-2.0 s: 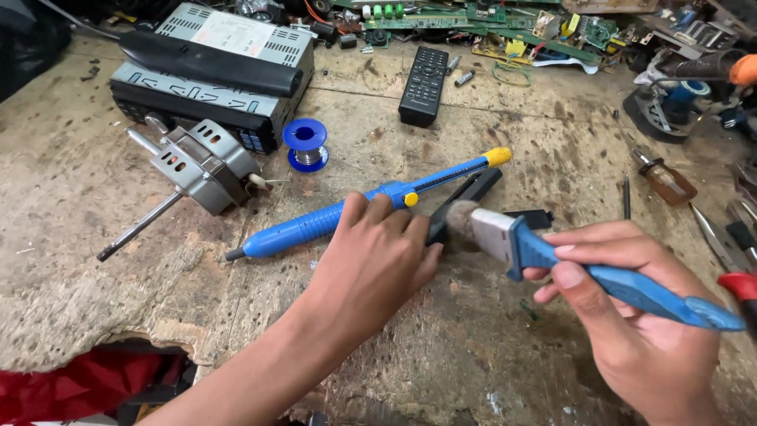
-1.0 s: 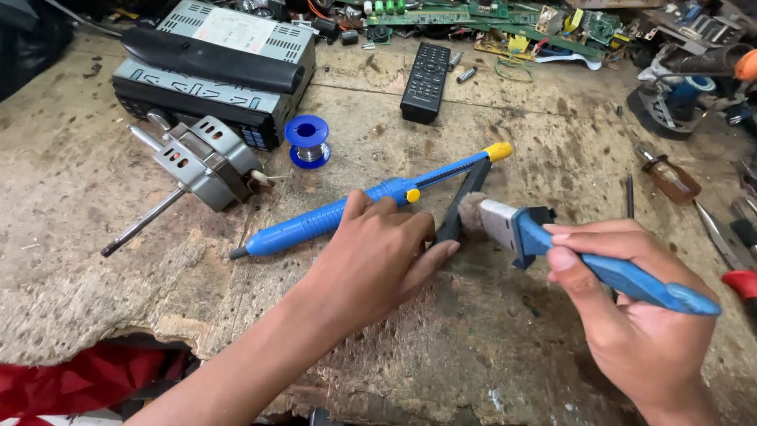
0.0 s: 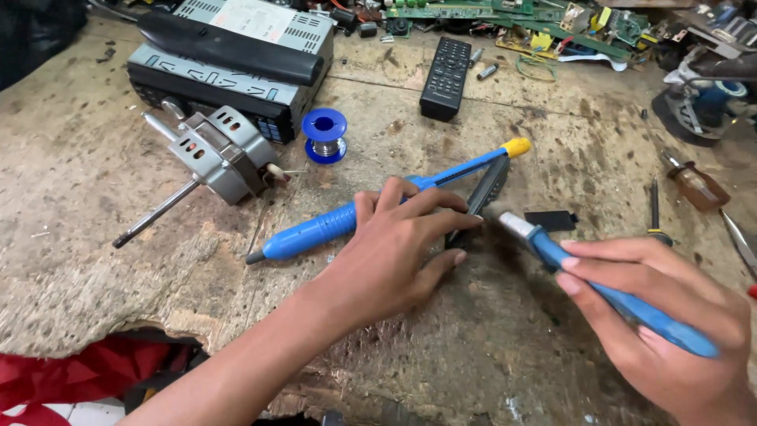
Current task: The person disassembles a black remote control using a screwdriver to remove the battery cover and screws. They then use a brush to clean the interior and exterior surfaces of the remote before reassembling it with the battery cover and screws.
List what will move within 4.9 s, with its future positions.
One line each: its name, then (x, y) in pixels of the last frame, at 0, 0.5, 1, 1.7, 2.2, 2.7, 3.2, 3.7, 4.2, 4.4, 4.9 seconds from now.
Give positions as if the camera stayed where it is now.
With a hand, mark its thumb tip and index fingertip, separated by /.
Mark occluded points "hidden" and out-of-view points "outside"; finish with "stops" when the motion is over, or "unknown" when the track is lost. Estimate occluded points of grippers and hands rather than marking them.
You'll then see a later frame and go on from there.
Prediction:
black remote control with open battery compartment: (475, 207) (502, 241) (509, 253) (485, 259) (530, 245) (528, 309) (521, 308) (533, 242) (538, 281) (504, 274) (481, 284)
blue-handled paintbrush: (585, 275) (725, 229) (713, 270) stops
black and yellow flathead screwdriver: (656, 237) (656, 237) (656, 237) (740, 193) (699, 240) (607, 245) (607, 251) (681, 228) (618, 263) (605, 284) (587, 287)
left hand: (462, 258)/(474, 223) (495, 287)/(497, 238) (506, 298)/(462, 253) (488, 289)/(448, 260) (515, 270)/(489, 272) (577, 281)/(550, 241) (562, 270)/(546, 243) (543, 273)/(558, 212) (552, 319)/(551, 247) (499, 284)/(464, 208) (471, 287)/(480, 202)
right hand: (569, 270)/(572, 266) (702, 224)/(700, 214) (635, 263)/(651, 257) (738, 261)/(715, 210) (631, 263)/(624, 257) (556, 284)/(570, 297) (553, 284)/(537, 260) (637, 260)/(604, 237) (559, 305)/(572, 296) (560, 320)/(568, 299) (549, 335)/(546, 314)

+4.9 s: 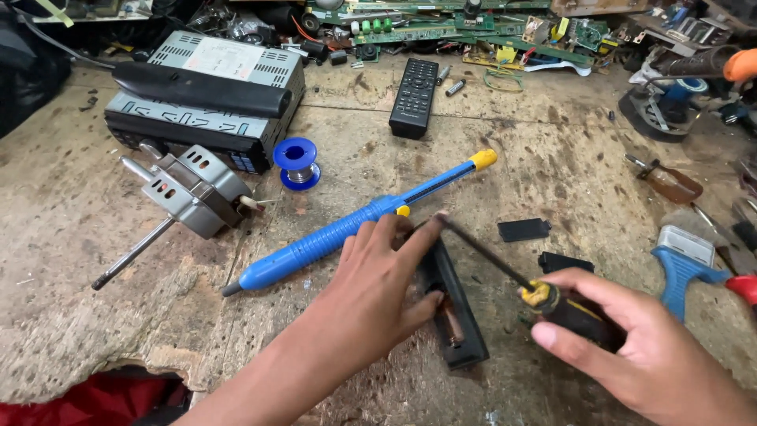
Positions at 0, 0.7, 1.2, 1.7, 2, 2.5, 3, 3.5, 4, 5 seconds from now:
black remote control with open battery compartment: (447, 298) (448, 276) (408, 230) (410, 231) (409, 231) (407, 234) (410, 232) (408, 233) stops
black and yellow flathead screwdriver: (539, 296) (562, 282) (548, 315) (578, 362) (582, 375) (555, 374) (545, 362) (536, 359) (559, 374) (553, 373)
left hand: (439, 302)/(440, 218) (441, 287)/(438, 195) (406, 243)/(377, 160) (403, 241)/(379, 160) (400, 239)/(379, 164) (403, 244)/(378, 165) (401, 242)/(373, 166) (403, 244)/(367, 167) (402, 246)/(361, 164) (397, 247)/(359, 169)
right hand: (521, 343)/(519, 322) (572, 307)/(565, 270) (569, 333)/(538, 299) (607, 364)/(563, 334) (608, 379)/(576, 348) (566, 392)/(532, 345) (559, 375)/(531, 338) (563, 374)/(532, 337) (585, 394)/(553, 345) (577, 404)/(551, 358)

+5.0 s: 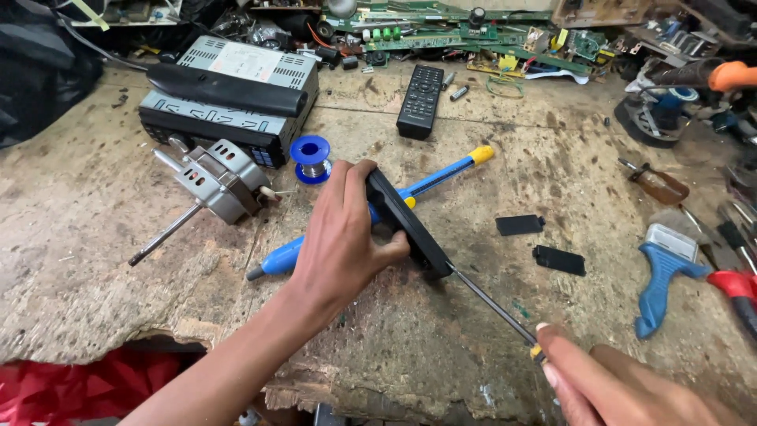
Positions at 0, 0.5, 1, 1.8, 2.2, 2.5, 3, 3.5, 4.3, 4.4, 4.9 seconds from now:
black remote control with open battery compartment: (408, 224) (420, 227) (500, 271) (516, 266) (517, 274) (541, 261) (539, 243) (515, 261) (514, 271) (516, 271) (503, 268)
black and yellow flathead screwdriver: (539, 351) (564, 269) (573, 238) stops
left hand: (402, 234)/(371, 162) (415, 238)/(399, 163) (491, 254)/(520, 210) (522, 278)/(523, 236) (513, 279)/(527, 239) (548, 308)/(568, 304) (536, 308)/(551, 305) (515, 328)/(522, 292) (506, 300)/(502, 297) (508, 297)/(507, 297) (493, 296)/(500, 301)
right hand: (558, 374)/(536, 335) (568, 283)/(563, 252) (510, 277)/(506, 230) (525, 286)/(525, 239) (530, 289)/(522, 244) (553, 295)/(545, 254) (580, 280)/(587, 223) (615, 292)/(639, 272) outside outside outside

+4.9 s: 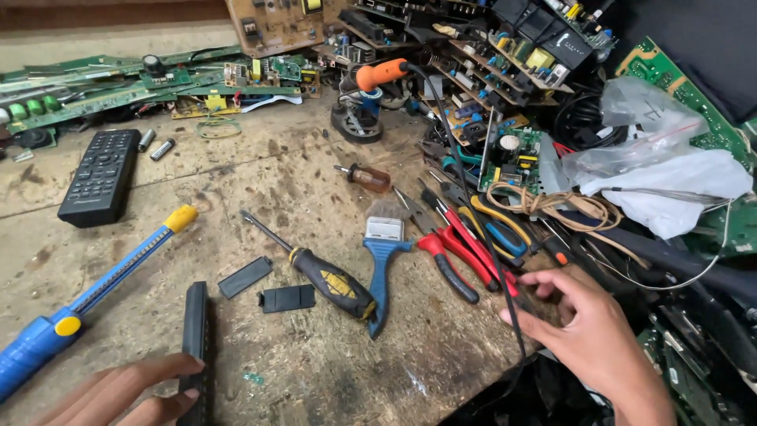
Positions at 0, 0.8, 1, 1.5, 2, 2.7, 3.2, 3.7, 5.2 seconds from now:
black remote control with open battery compartment: (195, 357) (197, 353) (196, 353) (191, 350) (197, 346) (175, 364) (146, 375) (106, 392) (92, 419)
thin metal prying tool: (486, 148) (486, 148) (486, 148) (486, 148) (486, 148) (482, 136) (483, 155) hidden outside
dark-handled pliers: (475, 208) (475, 208) (469, 210) (484, 193) (452, 204) stops
left hand: (187, 400)/(201, 400) (192, 398)/(191, 406) (192, 400)/(191, 406) (184, 413)/(203, 383) (182, 395)/(200, 394) outside/(161, 411) outside/(146, 414) outside/(106, 387) outside
right hand: (509, 315)/(518, 289) (511, 261)/(529, 242) (503, 264)/(499, 229) (518, 223)/(525, 220) (516, 240)/(499, 219) (469, 190)/(484, 199) (481, 165)/(485, 161) (385, 278)/(375, 247) (158, 385)/(166, 383)

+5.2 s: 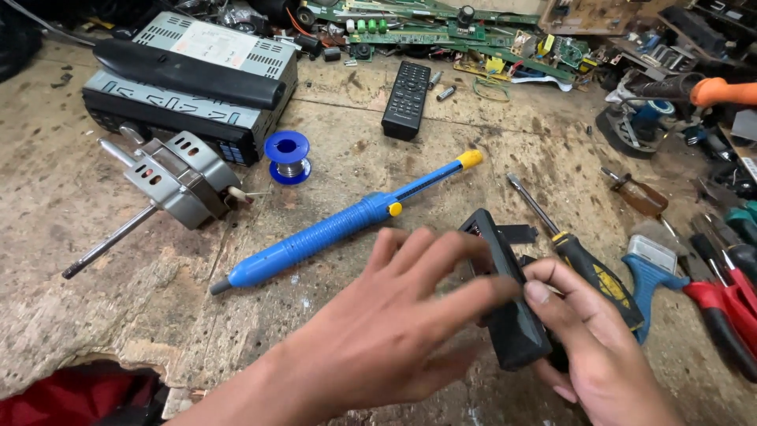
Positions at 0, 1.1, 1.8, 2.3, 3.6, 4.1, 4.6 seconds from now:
black remote control with open battery compartment: (503, 290) (472, 303) (472, 333) (458, 352) (481, 342) (487, 358) (482, 361)
thin metal prying tool: (548, 331) (574, 352) (559, 376) (538, 396) (541, 394) (558, 388) (583, 380)
left hand: (467, 351)/(509, 291) (483, 335)/(502, 280) (504, 371)/(495, 315) (478, 373)/(483, 329) (498, 362)/(502, 310) (489, 349)/(505, 328) (491, 357)/(504, 332)
right hand: (528, 289)/(509, 289) (577, 363)/(560, 343) (583, 413)/(546, 386) (568, 425)/(534, 416) outside/(541, 377) unknown

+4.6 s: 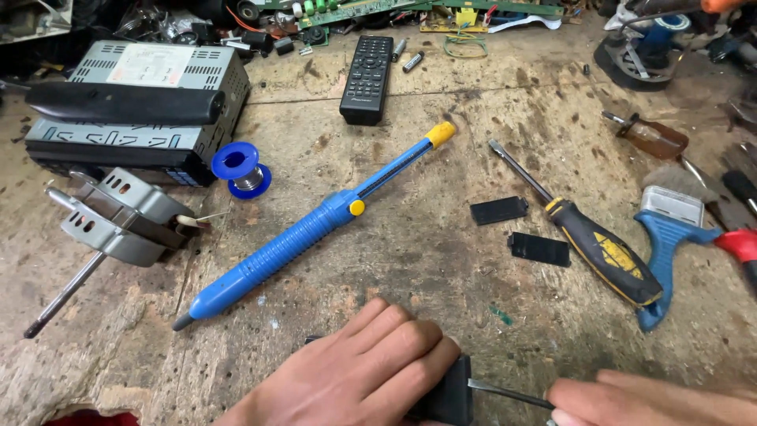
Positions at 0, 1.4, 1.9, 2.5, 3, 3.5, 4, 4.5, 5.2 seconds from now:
black remote control with open battery compartment: (423, 388) (415, 331) (435, 301) (451, 313) (479, 343) (483, 364) (478, 372) (473, 377) (467, 384)
thin metal prying tool: (542, 402) (484, 345) (511, 330) (544, 311) (553, 304) (530, 315) (529, 323) (520, 331) (500, 345)
left hand: (430, 384)/(454, 347) (357, 245)/(364, 251) outside/(365, 197) outside/(440, 233) (468, 409)/(458, 283) outside/(452, 384) outside/(449, 394) outside/(443, 407) outside/(453, 373)
right hand: (604, 424)/(573, 394) (480, 398)/(446, 357) (504, 345)/(451, 356) (522, 360)/(501, 298) (519, 363)/(514, 288) (528, 368)/(504, 296) (511, 386)/(501, 314) (505, 394)/(491, 317) (486, 392)/(462, 331)

